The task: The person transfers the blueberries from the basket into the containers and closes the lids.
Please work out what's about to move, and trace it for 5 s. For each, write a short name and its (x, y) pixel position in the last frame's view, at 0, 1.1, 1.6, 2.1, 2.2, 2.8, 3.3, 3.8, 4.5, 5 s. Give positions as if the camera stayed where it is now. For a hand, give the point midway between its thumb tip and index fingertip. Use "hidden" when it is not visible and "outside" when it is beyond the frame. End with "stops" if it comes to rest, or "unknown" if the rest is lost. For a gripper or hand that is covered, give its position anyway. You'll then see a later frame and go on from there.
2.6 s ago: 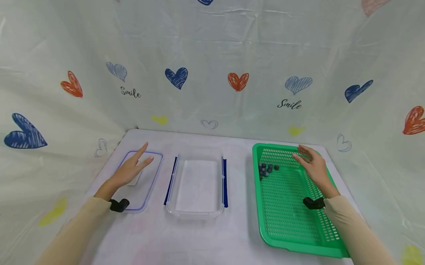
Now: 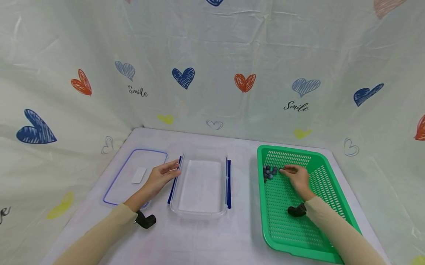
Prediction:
blueberry: (281, 171) (280, 168) (282, 163) (279, 157) (278, 155) (266, 145) (254, 143) (246, 142) (229, 146) (218, 151)
right hand: (282, 170) (282, 167) (283, 163) (281, 157) (280, 155) (270, 146) (258, 142) (250, 142) (235, 146) (225, 151)

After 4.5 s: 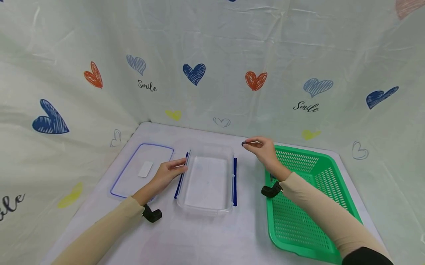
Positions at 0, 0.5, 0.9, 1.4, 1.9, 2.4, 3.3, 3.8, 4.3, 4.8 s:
blueberry: (243, 144) (233, 149) (227, 153) (224, 156) (223, 158) (215, 159) stops
right hand: (243, 144) (233, 149) (228, 155) (224, 158) (223, 158) (225, 154) (240, 145) (256, 141) (272, 143) (284, 151)

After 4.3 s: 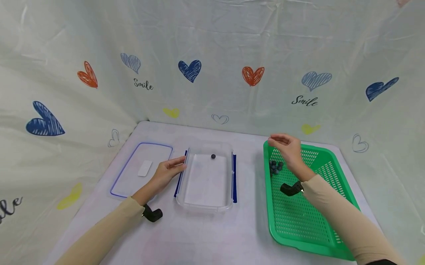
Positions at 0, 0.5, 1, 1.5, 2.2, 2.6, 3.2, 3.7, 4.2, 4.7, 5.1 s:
blueberry: (280, 168) (280, 168) (280, 168) (280, 168) (280, 168) (280, 169) (281, 166) (285, 158) (288, 150) (279, 142) (266, 140)
right hand: (270, 139) (283, 147) (285, 155) (284, 163) (281, 167) (280, 168) (283, 166) (286, 157) (290, 150) (282, 143) (269, 139)

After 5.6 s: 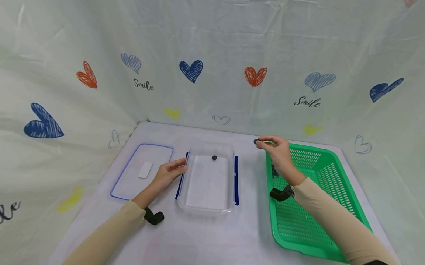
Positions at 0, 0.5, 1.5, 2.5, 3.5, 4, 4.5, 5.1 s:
blueberry: (256, 141) (240, 145) (223, 159) (195, 166) stops
right hand: (257, 141) (241, 145) (224, 159) (241, 148) (271, 149) (279, 159) (283, 165) (281, 171)

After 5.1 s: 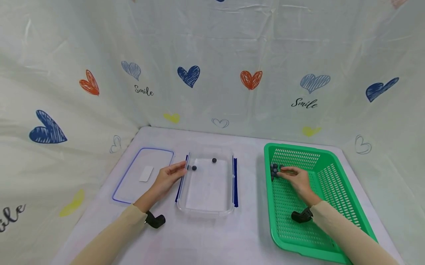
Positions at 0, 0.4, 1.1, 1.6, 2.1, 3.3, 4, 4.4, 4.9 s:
blueberry: (278, 174) (277, 175) (277, 175) (281, 168) (286, 158) (273, 145) (253, 146) (243, 149) (232, 154)
right hand: (279, 172) (278, 174) (277, 174) (281, 167) (286, 157) (274, 145) (255, 146) (244, 150) (232, 155)

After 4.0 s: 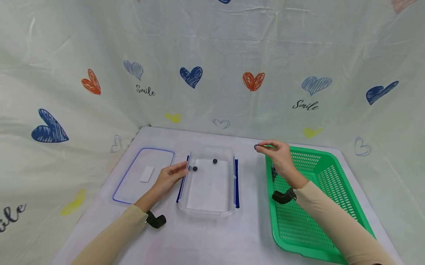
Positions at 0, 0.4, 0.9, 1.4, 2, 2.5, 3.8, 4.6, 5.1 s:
blueberry: (256, 147) (246, 150) (234, 155) (226, 159) (209, 171) stops
right hand: (257, 147) (246, 151) (234, 155) (227, 159) (230, 156) (247, 151) (280, 155) (285, 162) (285, 165)

